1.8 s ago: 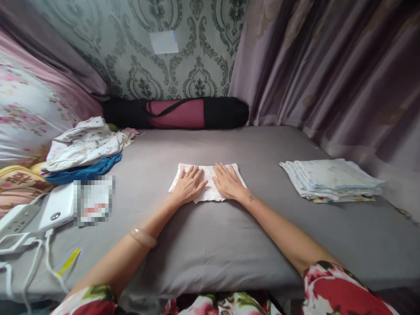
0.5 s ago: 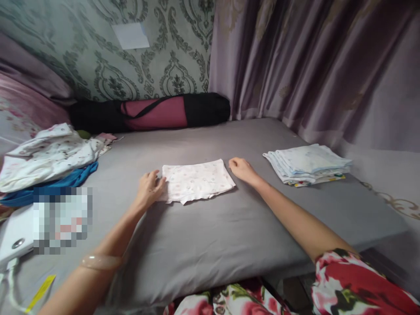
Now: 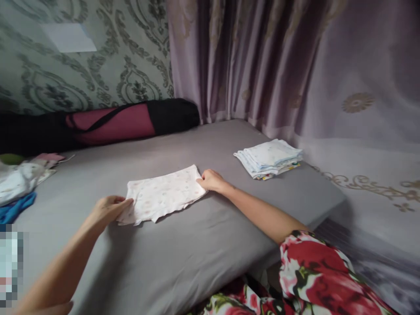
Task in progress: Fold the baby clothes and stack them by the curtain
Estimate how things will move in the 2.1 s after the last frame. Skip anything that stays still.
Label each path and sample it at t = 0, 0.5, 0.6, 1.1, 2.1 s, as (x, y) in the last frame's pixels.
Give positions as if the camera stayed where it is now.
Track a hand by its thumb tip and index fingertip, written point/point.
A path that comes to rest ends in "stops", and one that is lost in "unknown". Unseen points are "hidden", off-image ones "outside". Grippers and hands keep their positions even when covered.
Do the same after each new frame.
folded white baby garment with pale dots: (163, 195) (163, 196) (166, 194) (230, 161) (277, 146)
left hand: (135, 200)/(129, 204) (143, 192)/(134, 192) (146, 186)/(137, 179) (213, 150)/(207, 143) (261, 150)/(254, 142)
right hand: (197, 181)/(202, 184) (198, 184)/(200, 185) (201, 182)/(202, 183) (259, 152)/(261, 154) unknown

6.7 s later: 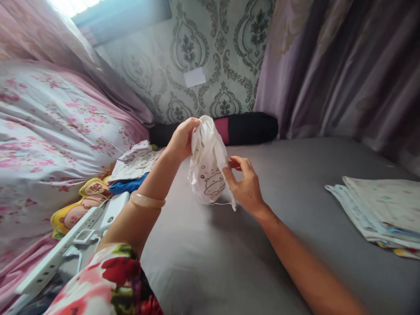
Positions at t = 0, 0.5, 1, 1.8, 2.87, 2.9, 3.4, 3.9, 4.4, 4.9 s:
white long-sleeved baby shirt with cartoon print: (209, 164) (235, 184) (262, 190) (259, 191) (249, 197) (248, 198) (245, 206) (244, 206) (244, 204) (240, 189)
left hand: (200, 123)/(198, 126) (219, 154)/(216, 157) (240, 175)/(237, 165) (241, 186)/(235, 186) (233, 174)/(231, 178) (233, 175)/(231, 180) (237, 183)/(234, 189) (236, 184)/(234, 189) (233, 183)/(231, 186) (217, 159)/(216, 161)
right hand: (225, 169)/(228, 160) (255, 161)/(249, 162) (279, 161)/(282, 164) (285, 161)/(286, 163) (267, 171)/(263, 174) (264, 172)/(260, 176) (249, 183)/(248, 187) (248, 183)/(248, 187) (249, 182)/(249, 187) (255, 162)/(258, 165)

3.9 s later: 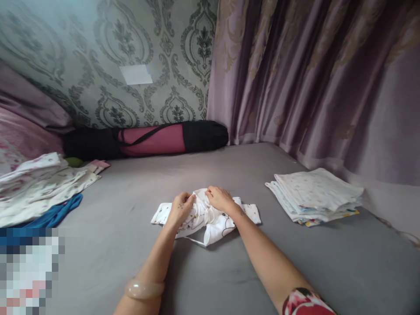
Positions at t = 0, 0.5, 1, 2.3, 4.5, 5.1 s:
white long-sleeved baby shirt with cartoon print: (205, 218) (205, 215) (199, 203) (179, 199) outside (189, 236)
left hand: (195, 196)/(193, 202) (192, 195)/(191, 199) (169, 175)/(169, 176) (139, 159)/(140, 161) unknown
right hand: (207, 192)/(207, 195) (208, 191)/(208, 196) (211, 174)/(214, 176) (202, 154)/(205, 154) (226, 195)/(222, 193) (204, 191)/(208, 191)

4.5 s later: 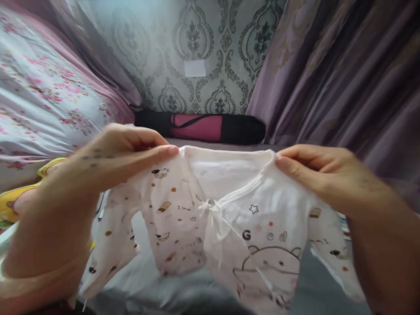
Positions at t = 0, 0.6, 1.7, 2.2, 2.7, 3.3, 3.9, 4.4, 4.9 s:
white long-sleeved baby shirt with cartoon print: (220, 223) (214, 210) (215, 189) (222, 186) (221, 186) (221, 185) (215, 184) stops
right hand: (275, 162)/(268, 165) (234, 177)/(236, 179) (229, 162)/(229, 162) (258, 182)/(264, 185) (264, 189)/(262, 186) (272, 177)/(264, 174) (254, 180)/(257, 174) (261, 182)/(266, 176) (227, 163)/(224, 162)

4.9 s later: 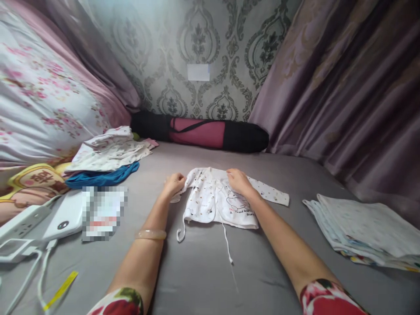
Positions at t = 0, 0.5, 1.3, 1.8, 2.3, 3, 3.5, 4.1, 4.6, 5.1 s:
right hand: (231, 174)/(226, 172) (205, 174)/(199, 171) (204, 175)/(199, 172) (203, 176)/(197, 170) (193, 173)/(195, 170) (197, 172)/(197, 171) (249, 208)/(247, 205) (254, 224)/(251, 212) (256, 225)/(251, 214) (223, 211)/(220, 208)

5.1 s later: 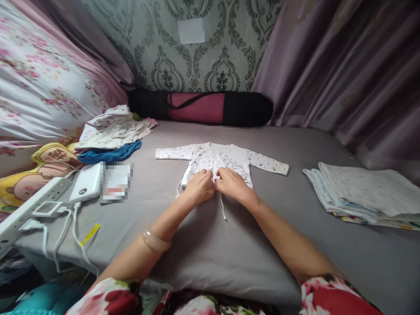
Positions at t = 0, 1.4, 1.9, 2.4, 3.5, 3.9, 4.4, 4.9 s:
left hand: (209, 184)/(212, 181) (220, 179)/(225, 180) (198, 175)/(199, 176) (193, 179)/(191, 184) (199, 187)/(199, 173) (203, 177)/(202, 176) (201, 181)/(200, 185) (209, 183)/(218, 181)
right hand: (220, 179)/(218, 177) (219, 167)/(216, 162) (217, 173)/(212, 171) unknown

